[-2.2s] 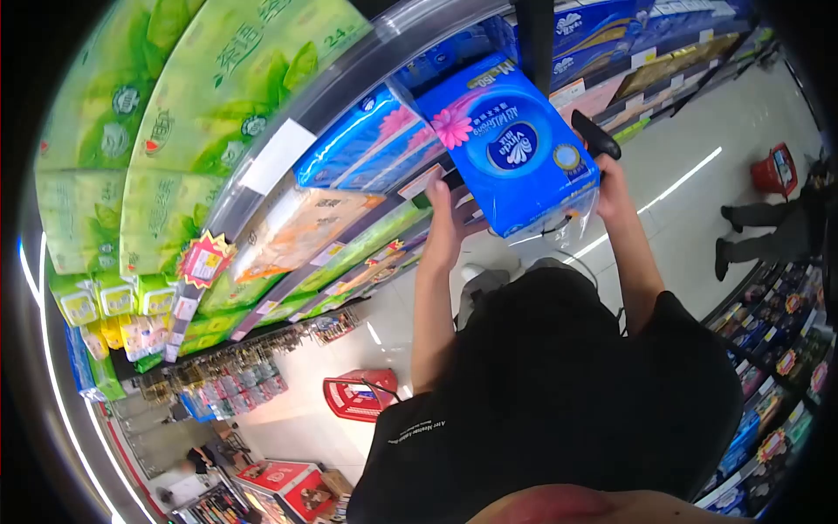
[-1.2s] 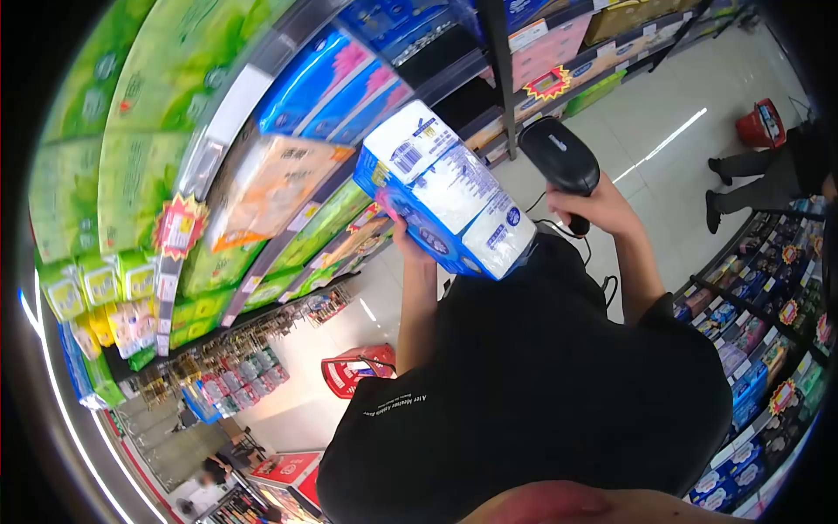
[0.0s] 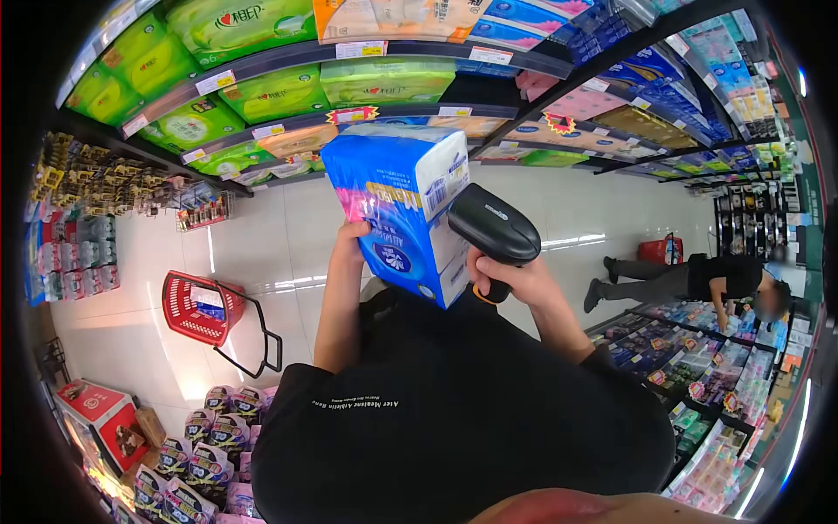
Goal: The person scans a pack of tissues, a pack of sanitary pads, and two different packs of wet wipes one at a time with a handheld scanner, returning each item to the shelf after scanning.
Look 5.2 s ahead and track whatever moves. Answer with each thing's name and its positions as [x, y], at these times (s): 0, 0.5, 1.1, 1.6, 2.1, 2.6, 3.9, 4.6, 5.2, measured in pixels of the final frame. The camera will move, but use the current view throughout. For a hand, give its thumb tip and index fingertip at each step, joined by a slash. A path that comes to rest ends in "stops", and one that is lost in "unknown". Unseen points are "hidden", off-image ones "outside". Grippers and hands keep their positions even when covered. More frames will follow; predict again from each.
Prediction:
blue Vinda tissue pack: [399, 210] [400, 213] [433, 197] [556, 154] [572, 77] [573, 65] [610, 38] [594, 28] [577, 17]
black handheld barcode scanner: [495, 228] [496, 227] [556, 201] [582, 192] [625, 116] [628, 83] [640, 88] [601, 96] [492, 101]
left hand: [361, 227]/[386, 197] [363, 225]/[389, 199] [393, 202]/[414, 189] [547, 180]/[531, 104] [547, 122]/[535, 85] [553, 115]/[536, 88] [622, 88]/[595, 32] [595, 84]/[610, 54] [471, 140]/[468, 136]
right hand: [479, 262]/[468, 241] [479, 262]/[470, 245] [534, 219]/[531, 203] [565, 187]/[548, 171] [606, 122]/[607, 103] [614, 93]/[616, 77] [634, 95]/[618, 73] [595, 109]/[586, 91] [492, 128]/[486, 119]

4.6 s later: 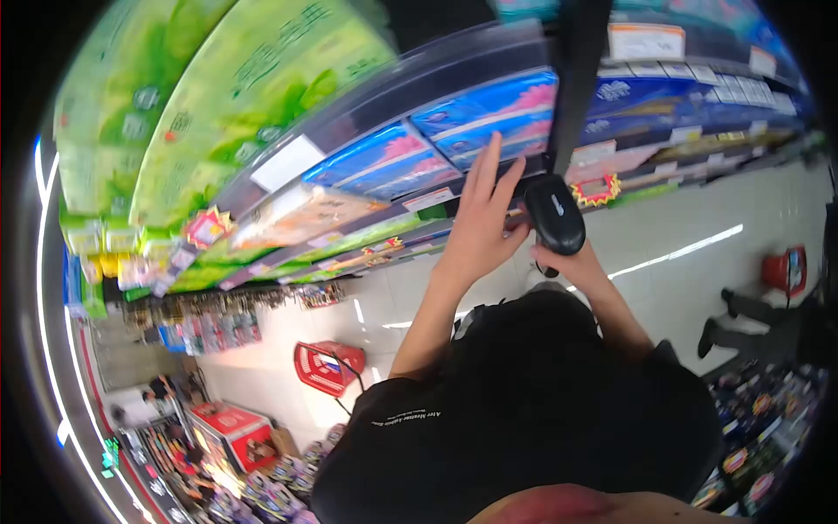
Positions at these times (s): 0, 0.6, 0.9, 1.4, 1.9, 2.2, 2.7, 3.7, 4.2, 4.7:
blue Vinda tissue pack: [487, 121] [446, 132] [446, 132] [446, 132] [446, 132] [446, 132] [446, 132] [446, 132] [446, 132] hidden
black handheld barcode scanner: [555, 216] [422, 275] [337, 335] [303, 347] [273, 305] [281, 294] [274, 316] [270, 336] [275, 339] [291, 357]
large green tissue pack with white oval label: [272, 273] [272, 273] [272, 273] [272, 273] [272, 273] [275, 273] [268, 275] [278, 280] [282, 291] [281, 301]
left hand: [520, 222]/[522, 160] [407, 322]/[404, 319] [346, 352]/[349, 356] [291, 343]/[296, 342] [253, 285]/[261, 286] [251, 266]/[254, 267] [258, 278]/[263, 285] [272, 295]/[277, 292] [265, 305]/[273, 302] [262, 324]/[270, 317]
right hand: [532, 256]/[532, 215] [424, 305]/[422, 294] [346, 357]/[344, 346] [310, 366]/[309, 358] [275, 323]/[278, 318] [280, 313]/[284, 309] [275, 333]/[277, 327] [271, 350]/[274, 346] [276, 350]/[276, 346] [288, 368]/[291, 359]

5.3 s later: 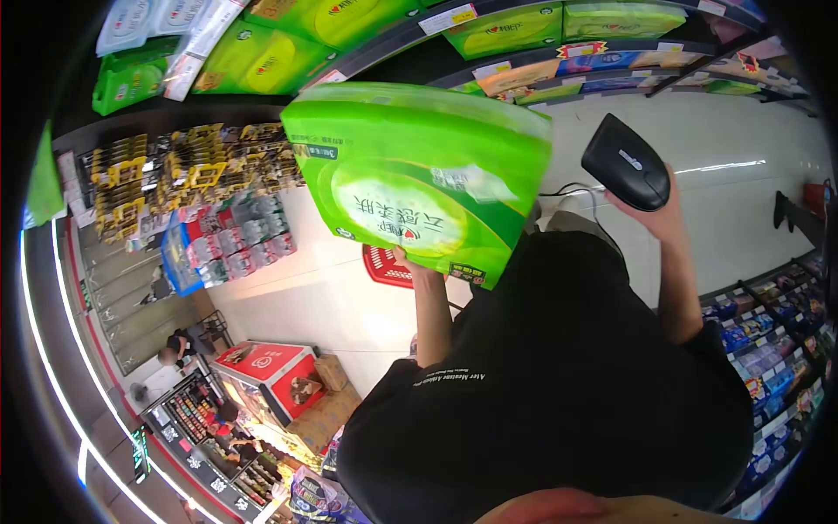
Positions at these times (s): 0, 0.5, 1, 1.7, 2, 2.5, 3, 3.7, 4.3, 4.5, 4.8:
black handheld barcode scanner: [626, 164] [652, 173] [719, 191] [709, 193] [714, 194] [708, 191] [669, 114] [491, 86] [460, 59] [472, 70] [462, 55]
large green tissue pack with white oval label: [412, 183] [496, 149] [583, 153] [546, 195] [554, 210] [557, 227] [459, 172] [430, 134] [420, 119] [415, 110] [403, 107]
left hand: [397, 248]/[406, 207] [445, 229]/[424, 178] [572, 229]/[545, 172] [527, 258]/[499, 212] [538, 265]/[514, 212] [536, 280]/[511, 214] [445, 245]/[400, 207] [407, 174]/[412, 161] [404, 150]/[406, 140] [390, 131]/[394, 120] [384, 115]/[390, 112]
right hand: [608, 196]/[621, 154] [634, 207]/[634, 170] [707, 206]/[712, 187] [715, 208]/[721, 190] [721, 210]/[723, 181] [713, 207]/[715, 179] [651, 134]/[646, 118] [482, 98]/[487, 93] [460, 80]/[463, 79] [463, 85]/[468, 84] [450, 67]/[457, 67]

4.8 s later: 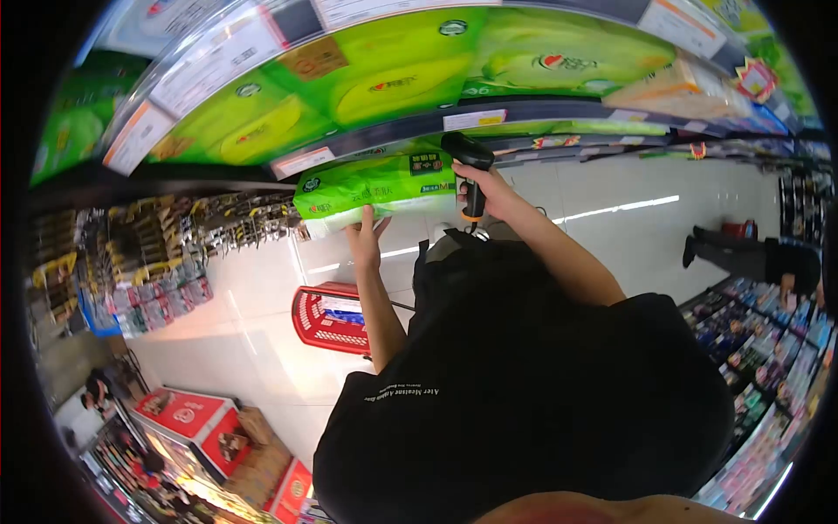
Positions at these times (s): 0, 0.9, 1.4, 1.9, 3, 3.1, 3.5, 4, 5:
black handheld barcode scanner: [467, 156] [560, 207] [606, 196] [613, 193] [626, 202] [625, 205] [634, 243] [606, 288] [585, 242]
large green tissue pack with white oval label: [376, 187] [399, 147] [373, 148] stops
green tissue pack with yellow-green swirl: [505, 124] [505, 124] [505, 124] [511, 134] [522, 188] [517, 206] [501, 233] [491, 257] [501, 220]
left hand: [366, 205]/[368, 198] [356, 141]/[366, 146] [505, 111]/[515, 123] [505, 142]/[512, 157] [505, 223]/[510, 208] [499, 247]/[507, 229] [479, 275]/[489, 253] [458, 296]/[467, 274] [486, 249]/[489, 233]
right hand: [455, 168]/[457, 166] [545, 212]/[541, 203] [595, 201]/[589, 191] [603, 200]/[598, 193] [625, 220]/[618, 207] [628, 224]/[621, 209] [639, 261]/[641, 240] [607, 307]/[607, 282] [577, 256]/[575, 249]

